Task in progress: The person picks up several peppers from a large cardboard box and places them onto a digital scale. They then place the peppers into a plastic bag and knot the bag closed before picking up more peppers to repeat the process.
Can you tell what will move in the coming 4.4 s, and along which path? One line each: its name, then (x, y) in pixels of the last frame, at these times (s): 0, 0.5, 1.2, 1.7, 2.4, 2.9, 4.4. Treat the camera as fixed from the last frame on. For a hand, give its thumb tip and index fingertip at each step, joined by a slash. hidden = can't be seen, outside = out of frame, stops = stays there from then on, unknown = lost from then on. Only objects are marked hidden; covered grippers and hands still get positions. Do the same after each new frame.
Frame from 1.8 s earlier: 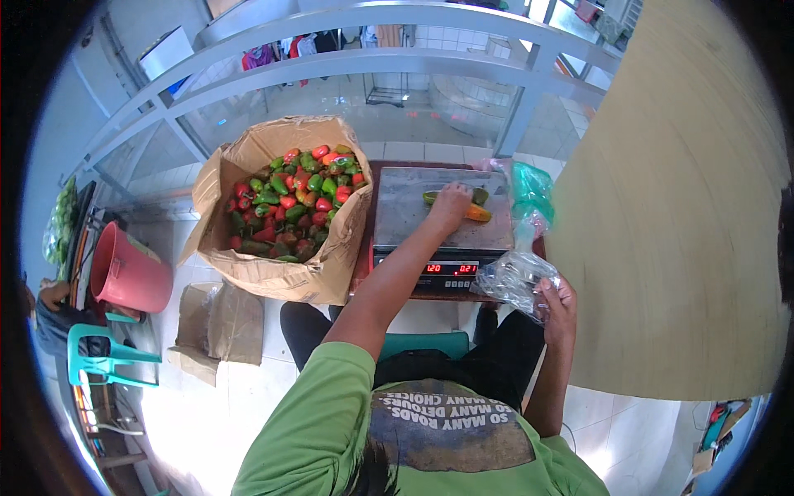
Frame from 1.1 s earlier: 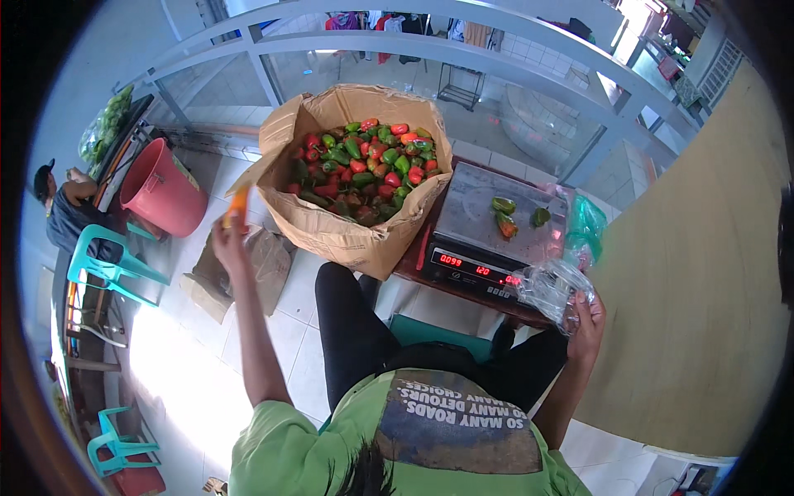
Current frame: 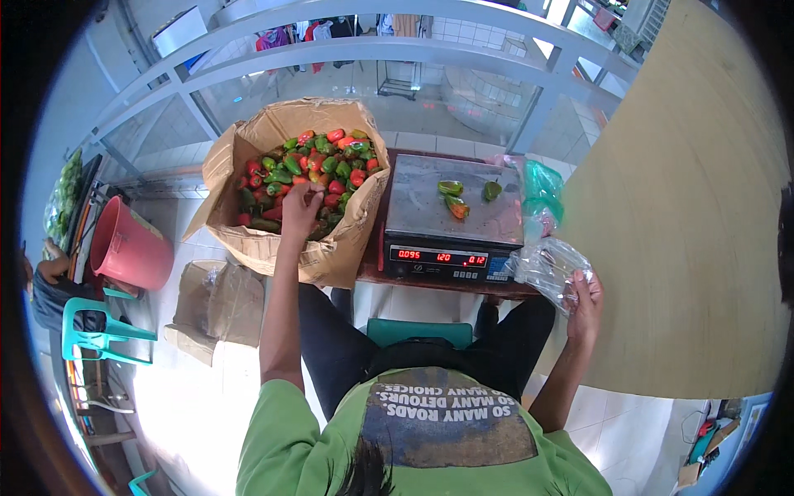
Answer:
clear plastic bag: (550, 268) (541, 270) (539, 270) (529, 268) (527, 271) (524, 270) (551, 277)
left hand: (319, 191)/(317, 186) (371, 203)/(376, 194) (461, 221)/(471, 199) (321, 156)/(309, 136) (321, 172)/(309, 158) (323, 170)/(311, 155) (487, 219)/(487, 201)
right hand: (579, 270)/(572, 271) (572, 267)/(565, 274) (567, 268)/(561, 269) (561, 264)/(556, 270) (556, 264)/(551, 272) (553, 265)/(547, 273) (579, 278)/(572, 283)

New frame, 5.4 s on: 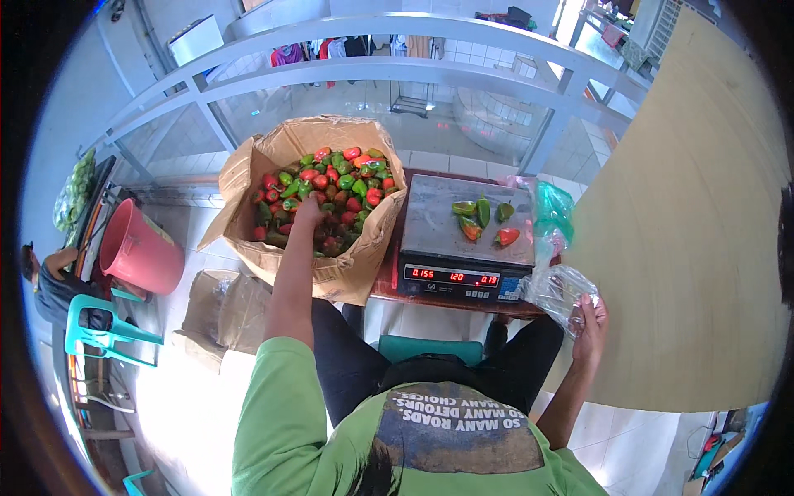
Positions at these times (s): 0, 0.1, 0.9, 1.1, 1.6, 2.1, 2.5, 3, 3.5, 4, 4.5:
clear plastic bag: (561, 294) (559, 292) (549, 292) (550, 292) (548, 290) (548, 292) (554, 293) (560, 298) (478, 300) (478, 312) (501, 308)
bright red pepper: hidden hidden hidden hidden hidden (329, 172) (455, 224) (448, 220) (451, 222) (453, 222) (451, 210)
left hand: (327, 213)/(311, 194) (326, 213)/(310, 193) (328, 186)/(326, 190) (333, 202)/(327, 200) (345, 204)/(349, 197) (340, 179)/(332, 173) (461, 231)/(452, 215) (452, 230)/(441, 212) (470, 286)/(463, 279) (453, 239)/(444, 222) (455, 222)/(444, 204)
right hand: (586, 293)/(580, 294) (585, 292)/(579, 293) (578, 287)/(571, 294) (577, 288)/(570, 295) (575, 287)/(569, 296) (577, 290)/(570, 298) (582, 293)/(575, 301) (585, 299)/(577, 302) (479, 323)/(477, 317) (475, 335)/(478, 330) (502, 327)/(506, 318)

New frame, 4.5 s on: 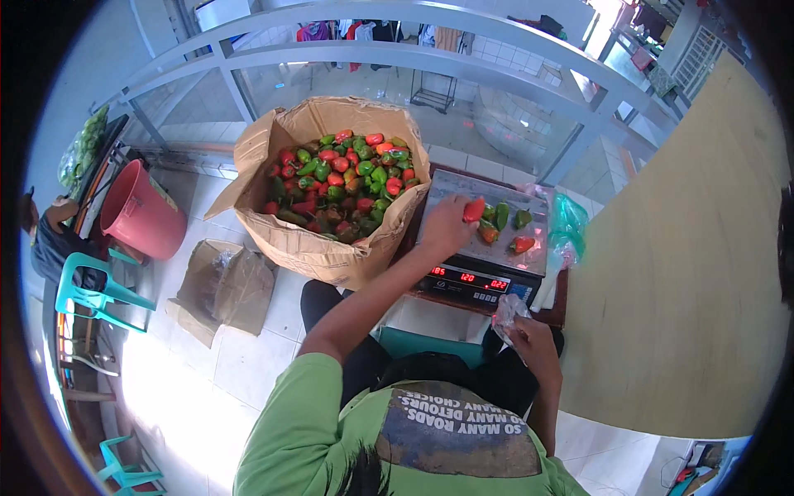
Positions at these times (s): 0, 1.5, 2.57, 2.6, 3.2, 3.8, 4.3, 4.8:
bright red pepper: (473, 210) (331, 160) hidden hidden hidden hidden hidden hidden
left hand: (473, 222)/(465, 203) (337, 166)/(324, 166) (280, 167)/(282, 157) (294, 173)/(297, 165) (336, 210)/(332, 199) (335, 201)/(330, 194) (327, 184)/(324, 177) (180, 213)/(168, 206)

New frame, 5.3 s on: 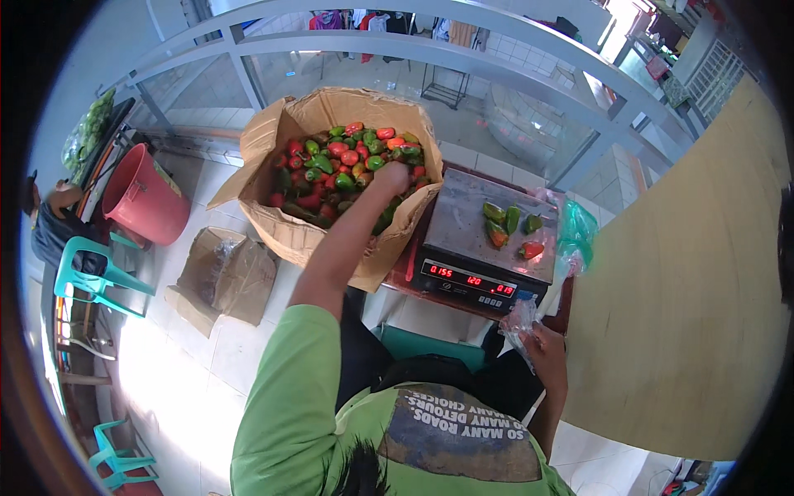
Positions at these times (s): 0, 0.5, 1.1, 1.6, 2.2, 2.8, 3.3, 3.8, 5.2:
clear plastic bag: (519, 322) (512, 316) (518, 320) (519, 322) (512, 316) (515, 321) (516, 320) (524, 327) (463, 309)
glossy red pepper: hidden hidden (389, 144) (360, 145) hidden hidden hidden hidden hidden
small olive green pepper: hidden hidden hidden hidden hidden hidden (421, 173) (509, 229) (507, 236)
left hand: (410, 178)/(403, 174) (406, 185)/(400, 169) (390, 131)/(393, 130) (343, 133)/(357, 129) (212, 183)/(199, 175) (334, 197)/(335, 189) (420, 183)/(422, 167) (510, 240)/(514, 225) (432, 312)/(438, 305)
right hand: (521, 335)/(527, 331) (515, 331)/(525, 330) (522, 333)/(527, 330) (520, 332)/(527, 329) (514, 328)/(521, 323) (519, 333)/(524, 327) (518, 335)/(524, 329) (519, 342)/(526, 336) (466, 335)/(459, 326)

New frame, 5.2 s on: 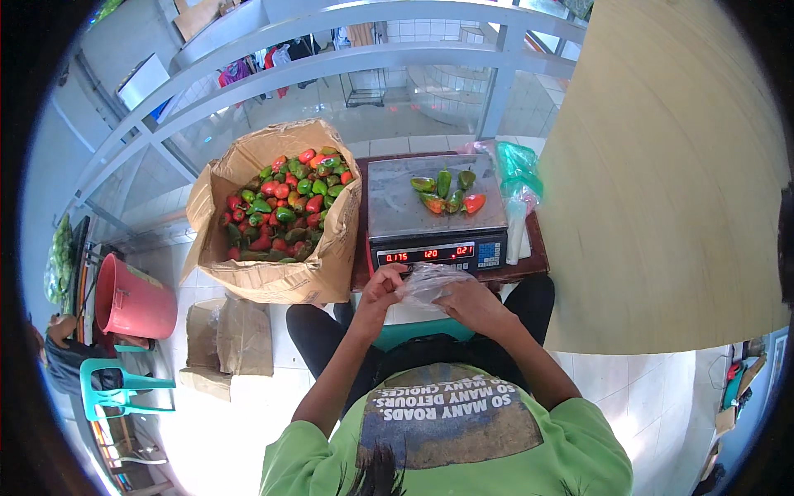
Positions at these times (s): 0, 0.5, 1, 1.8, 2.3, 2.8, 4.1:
clear plastic bag: (431, 284) (417, 283) (416, 289) (421, 289) (423, 287) (424, 289) (427, 263)
red pepper with green tinge: (473, 203) (473, 203) (473, 205) (464, 194) (472, 197) (460, 190) (454, 267)
small olive green pepper: (454, 201) (454, 201) (454, 201) (454, 201) (454, 201) (452, 203) (433, 271)
left hand: (402, 298)/(403, 289) (396, 284)/(395, 270) (391, 292)/(387, 271) (396, 292)/(391, 269) (401, 290)/(395, 268) (404, 292)/(394, 268) (419, 267)/(412, 242)
right hand: (445, 307)/(437, 301) (432, 313)/(429, 307) (484, 211)/(479, 193) (464, 202)/(474, 189) (471, 203)/(479, 189) (455, 184)/(460, 186) (467, 247)/(440, 250)

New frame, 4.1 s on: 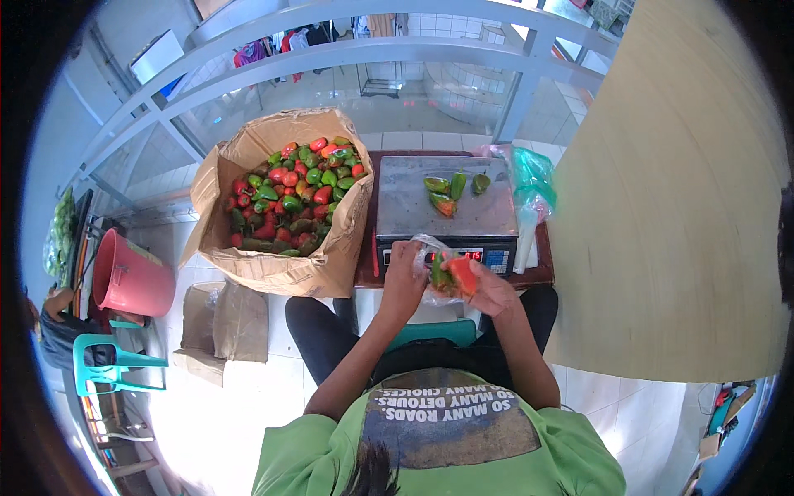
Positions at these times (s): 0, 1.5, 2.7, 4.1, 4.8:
clear plastic bag: (434, 267) (421, 270) (420, 282) (425, 267) (429, 271)
green and orange pepper: (442, 205) (450, 225) (423, 289) hidden hidden
left hand: (425, 270)/(421, 243) (414, 282)/(403, 249) (410, 294)/(398, 258) (429, 283)/(422, 248) (426, 285)/(421, 252)
right hand: (477, 255)/(448, 255) (461, 230)/(465, 216) (455, 179)/(470, 171) (430, 298)/(436, 273) (426, 284)/(423, 263)

